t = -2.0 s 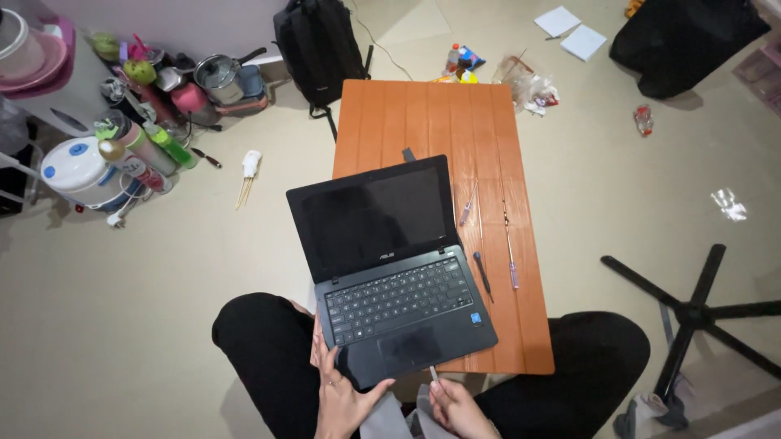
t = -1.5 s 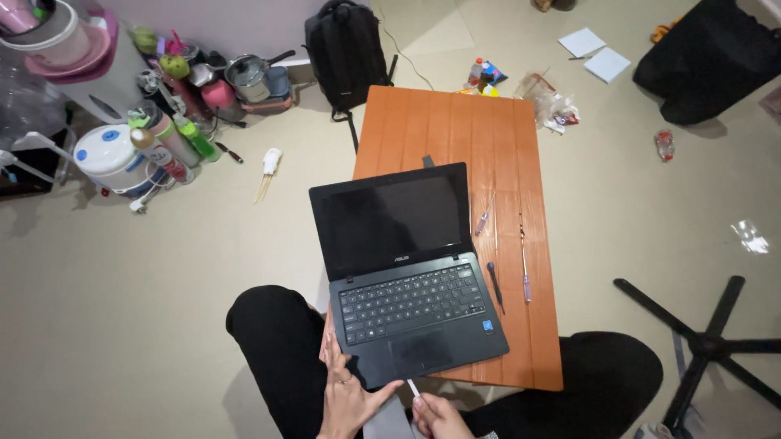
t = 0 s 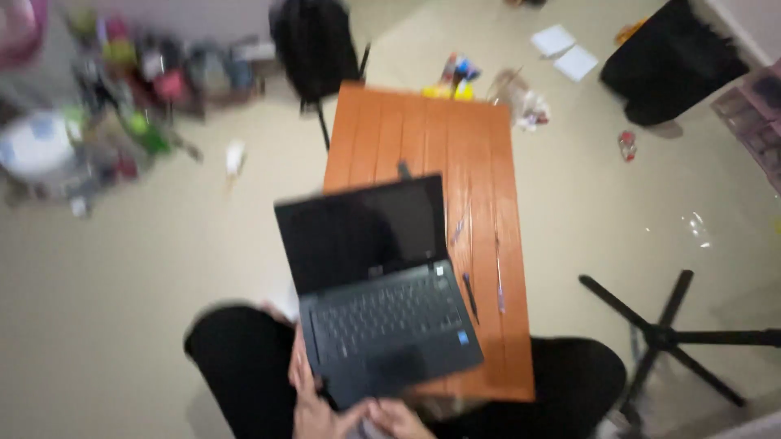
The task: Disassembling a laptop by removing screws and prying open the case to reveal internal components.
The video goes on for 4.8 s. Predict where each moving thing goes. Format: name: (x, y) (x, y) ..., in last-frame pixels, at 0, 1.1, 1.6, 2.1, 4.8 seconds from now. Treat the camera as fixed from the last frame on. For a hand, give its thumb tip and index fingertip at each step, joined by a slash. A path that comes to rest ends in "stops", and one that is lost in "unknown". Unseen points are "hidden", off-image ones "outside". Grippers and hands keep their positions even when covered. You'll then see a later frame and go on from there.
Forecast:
black ASUS laptop: (376, 287) (395, 260) (389, 274) (391, 258) (389, 266)
laptop keyboard top cover: (390, 332) (404, 309) (398, 321) (403, 305) (402, 267)
left hand: (367, 403)/(319, 378) (361, 382)/(323, 344) (349, 390)/(309, 345) (345, 380)/(302, 334) (321, 296)/(315, 284)
right hand: (374, 408)/(368, 419) (386, 364)/(379, 400) (376, 380)/(373, 412) (392, 367)/(383, 395) unknown

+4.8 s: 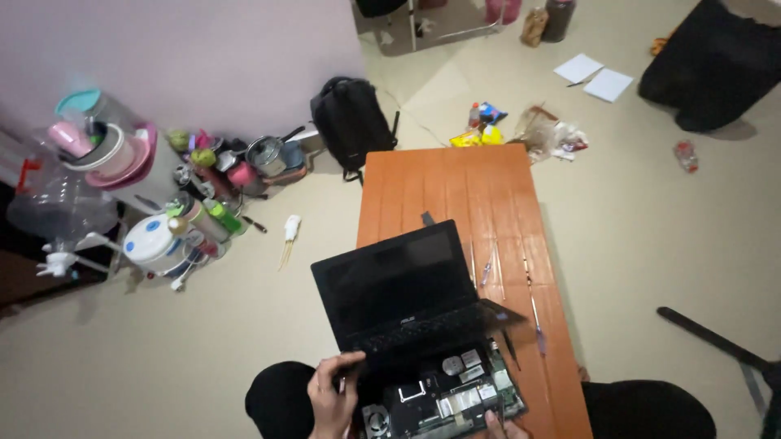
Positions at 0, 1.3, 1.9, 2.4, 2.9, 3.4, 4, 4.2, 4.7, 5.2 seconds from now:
black ASUS laptop: (415, 335) (410, 338) (409, 338) (413, 339) (411, 341) (411, 341) (412, 351) (413, 355) (412, 363) (417, 360)
laptop keyboard top cover: (427, 335) (396, 289) (396, 285) (402, 288) (402, 288) (398, 284) (398, 293) (399, 295) (405, 301) (409, 303)
left hand: (356, 371)/(347, 360) (317, 283)/(322, 285) (317, 286)/(329, 286) (321, 284)/(335, 292) (317, 294)/(327, 280) (325, 327)/(339, 330) (326, 333)/(337, 339) (326, 335)/(336, 337) (327, 330)/(326, 327) (330, 329)/(329, 327)

